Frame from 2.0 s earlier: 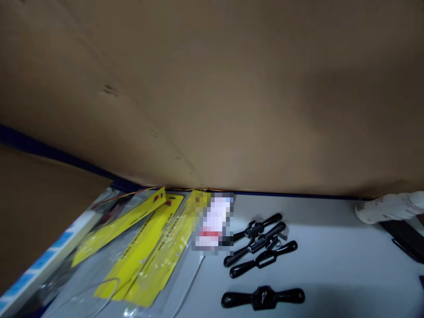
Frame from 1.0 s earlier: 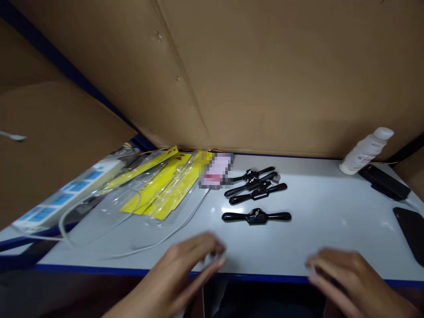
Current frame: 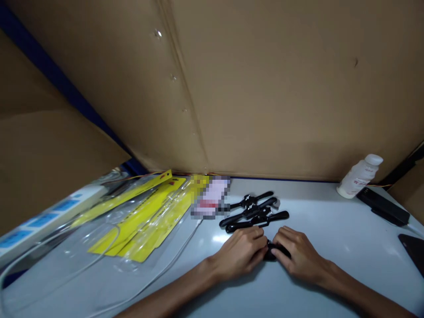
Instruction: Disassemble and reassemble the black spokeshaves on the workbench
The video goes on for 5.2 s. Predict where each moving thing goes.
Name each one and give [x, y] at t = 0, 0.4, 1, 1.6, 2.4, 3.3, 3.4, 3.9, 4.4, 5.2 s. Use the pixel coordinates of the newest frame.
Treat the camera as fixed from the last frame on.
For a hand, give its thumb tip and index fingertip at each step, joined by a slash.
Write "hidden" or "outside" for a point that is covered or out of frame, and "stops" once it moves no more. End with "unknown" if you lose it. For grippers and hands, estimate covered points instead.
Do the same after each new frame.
black spokeshave: [270, 253] [269, 256] [267, 247] [268, 252] [271, 249] [272, 241] stops
black spokeshave cap iron: hidden hidden hidden hidden [271, 248] hidden hidden hidden hidden [272, 237]
left hand: [264, 249]/[260, 256] [258, 256]/[264, 257] [262, 244]/[257, 251] [261, 250]/[269, 253] [268, 260]/[270, 243] [268, 241]/[267, 243] [266, 243]/[268, 240] [269, 246]/[265, 239] [270, 246]/[273, 235] [269, 246]/[274, 233]
right hand: [274, 250]/[275, 253] [271, 251]/[273, 254] [269, 240]/[270, 245] [282, 251]/[277, 249] [286, 255]/[286, 251] [273, 231]/[274, 236] [274, 230]/[272, 235] [276, 235]/[268, 242] [277, 234]/[273, 236] [284, 232]/[272, 236]

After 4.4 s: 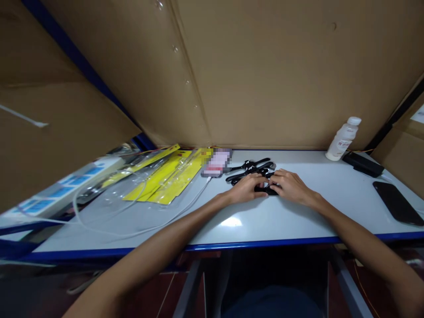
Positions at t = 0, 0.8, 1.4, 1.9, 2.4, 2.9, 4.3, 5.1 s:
black spokeshave: [268, 188] [269, 188] [269, 189] [266, 187] [272, 190] [275, 186] [285, 178] [305, 182]
black spokeshave: [260, 177] [260, 177] [260, 177] [260, 177] [260, 177] hidden [264, 186] [264, 192]
black spokeshave cap iron: hidden [269, 186] [269, 186] [276, 179] [282, 172] [285, 167] [291, 166] [292, 166]
steel spokeshave blade: hidden hidden hidden hidden [271, 187] [277, 170] [297, 168] [298, 169]
left hand: [267, 195]/[269, 187] [267, 194]/[271, 186] [267, 194]/[272, 186] [266, 193]/[266, 187] [265, 194]/[269, 183] [268, 190]/[269, 183] [263, 183]/[259, 185] [251, 175]/[250, 169]
right hand: [273, 185]/[269, 187] [279, 182]/[269, 187] [278, 183]/[271, 189] [270, 188]/[269, 186] [282, 173]/[283, 174] [278, 173]/[280, 175] [291, 170]/[286, 167] [290, 169]/[287, 166]

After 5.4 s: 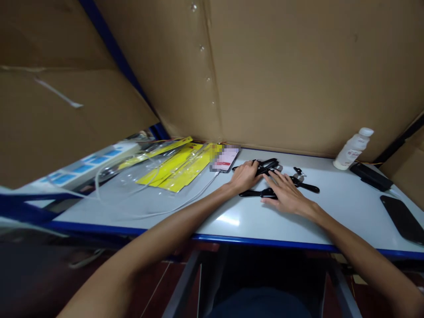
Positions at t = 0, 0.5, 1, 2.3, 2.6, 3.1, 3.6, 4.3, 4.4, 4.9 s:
black spokeshave: [266, 193] [274, 191] [276, 187] [272, 174] stops
black spokeshave: [261, 168] [259, 166] [265, 169] [269, 187] stops
left hand: [261, 175]/[259, 167] [262, 173]/[259, 166] [265, 173]/[266, 165] [271, 192]/[268, 188] stops
right hand: [261, 201]/[262, 176] [286, 192]/[277, 183] [288, 184]/[282, 185] [269, 184]/[274, 183] [272, 185]/[273, 184] [279, 185]/[272, 190] [280, 184]/[272, 188] [280, 185]/[268, 188] [278, 184]/[270, 185] [279, 186]/[270, 191]

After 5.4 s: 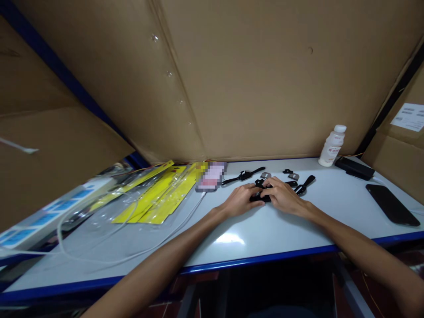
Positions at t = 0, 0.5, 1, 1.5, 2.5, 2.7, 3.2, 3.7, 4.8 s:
black spokeshave: [245, 175] [245, 175] [245, 175] [245, 175] [243, 177] [242, 178] [243, 178] [260, 184] [263, 200]
left hand: [263, 203]/[262, 196] [263, 202]/[262, 196] [263, 202]/[264, 194] [260, 201]/[263, 193] [245, 183]/[241, 177] [244, 184]/[241, 178] [245, 184]/[242, 178] [257, 191]/[254, 186] [264, 205]/[262, 200]
right hand: [271, 193]/[261, 199] [270, 193]/[259, 196] [263, 195]/[263, 192] [268, 192]/[265, 194] [271, 190]/[270, 189] [276, 177]/[274, 178] [272, 188]/[274, 188] [282, 169]/[281, 171] [267, 198]/[271, 198]

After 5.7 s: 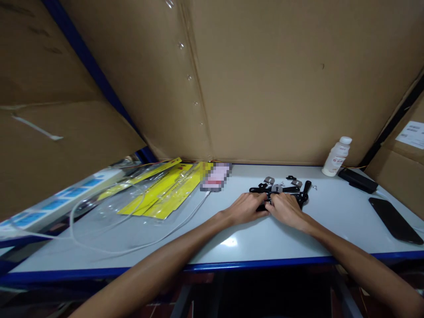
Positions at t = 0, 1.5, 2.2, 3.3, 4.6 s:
right hand: [267, 202]/[272, 206] [275, 203]/[270, 209] [277, 200]/[271, 204] [274, 196]/[270, 199] [270, 205]/[265, 207]

